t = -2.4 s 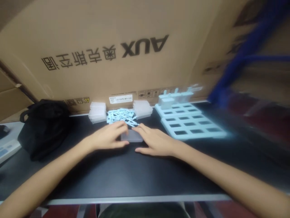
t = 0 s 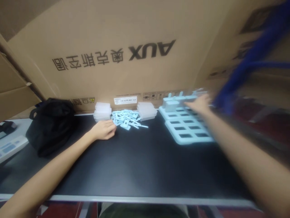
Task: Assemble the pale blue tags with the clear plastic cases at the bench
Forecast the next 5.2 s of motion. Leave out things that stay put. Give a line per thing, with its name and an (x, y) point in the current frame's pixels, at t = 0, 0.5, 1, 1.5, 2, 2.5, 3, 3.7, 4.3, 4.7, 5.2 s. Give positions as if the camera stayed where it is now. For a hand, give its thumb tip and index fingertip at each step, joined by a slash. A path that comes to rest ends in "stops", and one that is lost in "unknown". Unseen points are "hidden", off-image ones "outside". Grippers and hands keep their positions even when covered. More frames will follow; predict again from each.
clear plastic case: (192, 100) (192, 100) (186, 82) (139, 103) (139, 98) (146, 102) (147, 105) stops
pale blue tag: (193, 96) (194, 95) (189, 74) (131, 104) hidden hidden hidden hidden hidden hidden hidden
left hand: (114, 130)/(113, 131) (115, 130)/(113, 131) (120, 131)/(119, 132) (118, 126)/(119, 125) (110, 121)/(112, 116) (110, 120)/(111, 115) (109, 121)/(111, 117) (112, 124)/(114, 125) stops

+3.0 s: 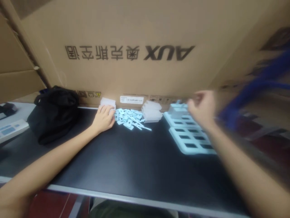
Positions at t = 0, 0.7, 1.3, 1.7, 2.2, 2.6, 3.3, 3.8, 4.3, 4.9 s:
clear plastic case: (178, 114) (179, 113) (177, 113) (177, 112) (177, 111) (184, 105) (139, 103) (151, 104) (150, 108) (153, 107)
pale blue tag: (180, 109) (181, 109) (179, 108) (179, 107) (179, 106) (184, 99) (132, 104) hidden hidden hidden
left hand: (113, 117)/(115, 113) (115, 120)/(117, 122) (116, 120)/(117, 121) (116, 120)/(117, 122) (115, 121)/(117, 121) (115, 121)/(117, 122) (118, 124)/(118, 125) (118, 124)/(118, 126) (117, 124)/(117, 125) (149, 119)/(147, 115)
right hand: (187, 99)/(192, 93) (171, 116)/(179, 117) (169, 114)/(179, 119) (169, 114)/(180, 118) (170, 112)/(181, 116) (177, 106)/(183, 102) (131, 110)/(135, 102) (149, 107)/(149, 98) (153, 115)/(153, 108) (158, 104)/(159, 106)

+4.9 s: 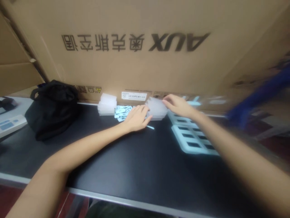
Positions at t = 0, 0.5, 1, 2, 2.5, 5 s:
left hand: (152, 117)/(149, 112) (143, 120)/(142, 119) (130, 131)/(129, 132) stops
right hand: (163, 101)/(162, 103) (187, 97)/(190, 93) (181, 109)/(188, 109) (181, 109)/(191, 111) (181, 110)/(190, 111) unknown

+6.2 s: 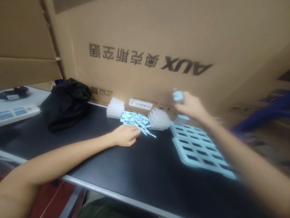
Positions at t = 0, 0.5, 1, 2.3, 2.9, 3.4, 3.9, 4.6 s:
clear plastic case: (180, 101) (157, 109) (157, 104) (125, 98) (117, 100) (130, 111) (130, 111) (126, 110)
pale blue tag: (179, 96) (150, 109) hidden hidden hidden hidden hidden hidden
left hand: (134, 137)/(135, 137) (135, 137)/(136, 138) (135, 137)/(136, 138) (122, 111)/(118, 103) (118, 108)/(114, 101) (126, 115)/(127, 113) (118, 104)/(118, 100) (115, 108)/(115, 102)
right hand: (176, 104)/(178, 100) (147, 112)/(154, 107) (153, 107)/(158, 102) (125, 101)/(126, 95) (117, 100)/(117, 96) (189, 104)/(188, 103) (188, 106)/(188, 105) (125, 114)/(127, 111)

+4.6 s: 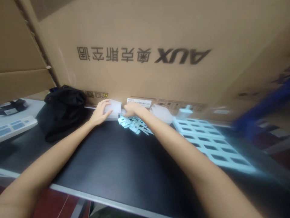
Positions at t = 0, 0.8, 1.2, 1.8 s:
clear plastic case: (124, 111) (112, 100) stops
left hand: (112, 110)/(111, 104) (110, 109)/(106, 102) (110, 110)/(104, 101) (103, 104)/(101, 101)
right hand: (124, 115)/(125, 111) (113, 103)/(115, 97) (127, 96)/(127, 90) unknown

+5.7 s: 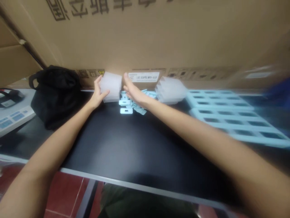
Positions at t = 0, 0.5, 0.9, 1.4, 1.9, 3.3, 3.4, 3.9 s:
stack of clear plastic cases: (111, 88) (110, 88) (109, 88) (112, 87) (128, 92) (120, 92) stops
stack of clear plastic cases: (171, 91) (171, 91) (171, 91) (171, 90) (168, 90) (147, 88) (147, 88) (158, 93)
left hand: (108, 93)/(102, 76) (110, 93)/(101, 76) (97, 85)/(95, 74) (115, 96)/(102, 75) (133, 102)/(130, 83) (143, 119)/(141, 108) (143, 118)/(143, 111) (147, 124)/(148, 122)

